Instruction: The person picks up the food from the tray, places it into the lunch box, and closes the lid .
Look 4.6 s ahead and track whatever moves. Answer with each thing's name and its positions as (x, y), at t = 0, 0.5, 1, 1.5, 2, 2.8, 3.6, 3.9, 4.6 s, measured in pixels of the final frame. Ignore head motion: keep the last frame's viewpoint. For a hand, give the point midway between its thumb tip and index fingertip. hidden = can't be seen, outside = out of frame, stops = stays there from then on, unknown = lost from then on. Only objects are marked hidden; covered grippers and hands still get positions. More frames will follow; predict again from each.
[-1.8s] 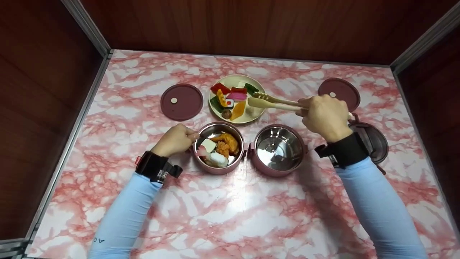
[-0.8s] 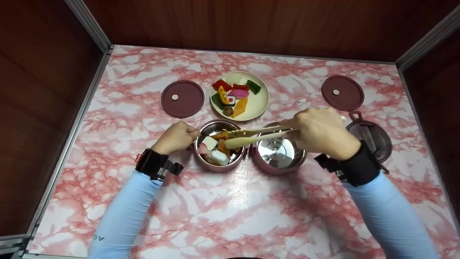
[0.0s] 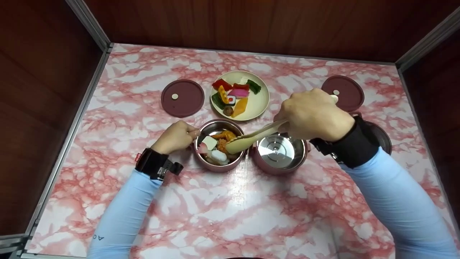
cream kitchen tongs: (264, 132) (264, 127) (264, 133) (268, 127) (285, 110) (305, 117) (308, 114) (306, 114) (301, 116)
pink steel lunch box bowl with fried chicken and rice: (219, 145) (219, 145) (219, 145) (219, 145) (219, 145) (219, 145) (203, 139) stops
brown meatball: hidden hidden hidden (233, 154) (233, 154) (232, 154) (216, 147) stops
left hand: (203, 135) (205, 134) (205, 133) (205, 133) (205, 134) (204, 130) (184, 119) (238, 128) (260, 133)
right hand: (285, 126) (291, 124) (290, 127) (293, 125) (304, 107) (325, 120) (327, 120) (325, 121) (323, 122)

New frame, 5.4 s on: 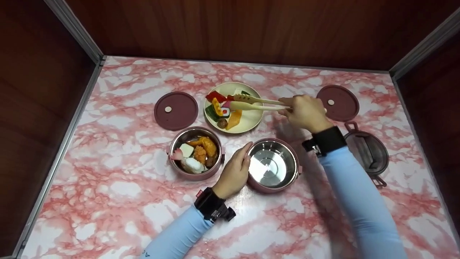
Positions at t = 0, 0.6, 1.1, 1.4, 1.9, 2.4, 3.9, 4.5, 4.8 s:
cream kitchen tongs: (266, 104) (280, 103) (321, 130) (320, 155) (306, 157) (317, 149) (270, 106) (262, 104) (265, 109)
purple sweet potato slice: (226, 104) (235, 101) (265, 121) (268, 150) (265, 154) stops
right hand: (282, 106) (298, 102) (345, 133) (345, 157) (327, 156) (340, 156) (287, 99) (275, 100) (278, 104)

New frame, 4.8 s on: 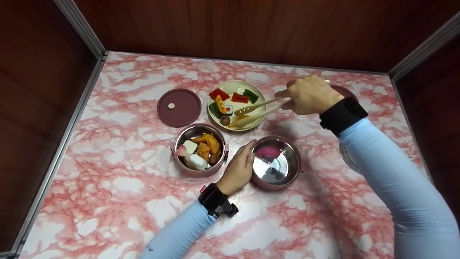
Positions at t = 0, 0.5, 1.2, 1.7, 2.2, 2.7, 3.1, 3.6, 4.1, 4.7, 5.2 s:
cream kitchen tongs: (269, 106) (268, 104) (273, 110) (279, 102) (280, 107) (275, 110) (286, 103) (339, 133) (310, 163) (322, 135) (309, 119)
orange sweet potato slice: (239, 121) (239, 115) (239, 117) (243, 115) (243, 115) (242, 114) (243, 100) (280, 132) (261, 173) stops
right hand: (282, 102) (287, 101) (290, 109) (295, 105) (295, 107) (293, 110) (303, 103) (360, 131) (330, 162) (341, 137) (328, 127)

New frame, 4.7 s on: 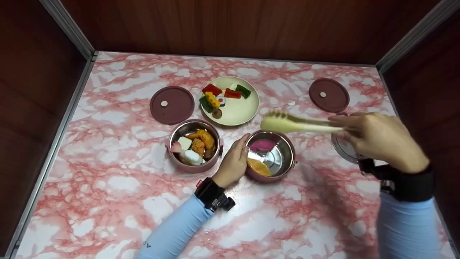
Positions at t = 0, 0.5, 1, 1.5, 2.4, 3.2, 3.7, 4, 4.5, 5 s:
cream kitchen tongs: (313, 125) (301, 111) (295, 114) (281, 114) (243, 97) (277, 93) (319, 133) (306, 145) (293, 146) (323, 117)
yellow pepper piece: (212, 99) (212, 99) (212, 99) (212, 99) (211, 98) (238, 91) (267, 143) (259, 151) (252, 153) (257, 154)
right hand: (332, 126) (319, 118) (312, 119) (300, 118) (259, 100) (295, 95) (339, 129) (326, 143) (311, 142) (341, 117)

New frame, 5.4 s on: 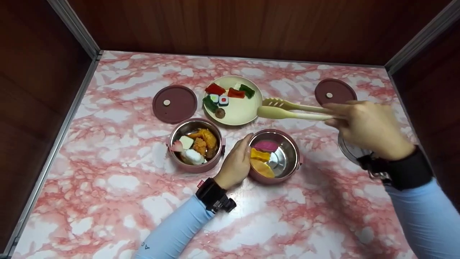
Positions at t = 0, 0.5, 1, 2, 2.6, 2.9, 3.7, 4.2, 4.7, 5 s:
cream kitchen tongs: (308, 112) (274, 109) (254, 109) (293, 117) (326, 144) (321, 151) (322, 159) (324, 145) (316, 128) (285, 120)
brown round mushroom-like ball: (220, 113) (220, 113) (221, 112) hidden hidden hidden (276, 163) stops
right hand: (327, 112) (290, 109) (268, 108) (314, 122) (349, 144) (344, 151) (342, 161) (345, 148) (336, 132) (307, 119)

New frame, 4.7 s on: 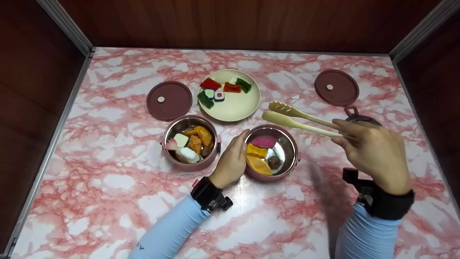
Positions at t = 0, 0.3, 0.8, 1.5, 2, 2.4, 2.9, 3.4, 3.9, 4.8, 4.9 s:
cream kitchen tongs: (313, 123) (282, 115) (251, 81) (250, 77) (307, 98) (304, 129) (303, 129) (309, 99) (269, 78) (235, 95) (236, 95)
sushi roll with red center: (219, 96) (219, 96) (219, 96) hidden hidden (276, 148) stops
right hand: (334, 127) (304, 114) (268, 78) (269, 73) (328, 92) (334, 122) (330, 122) (330, 97) (285, 76) (250, 93) (251, 93)

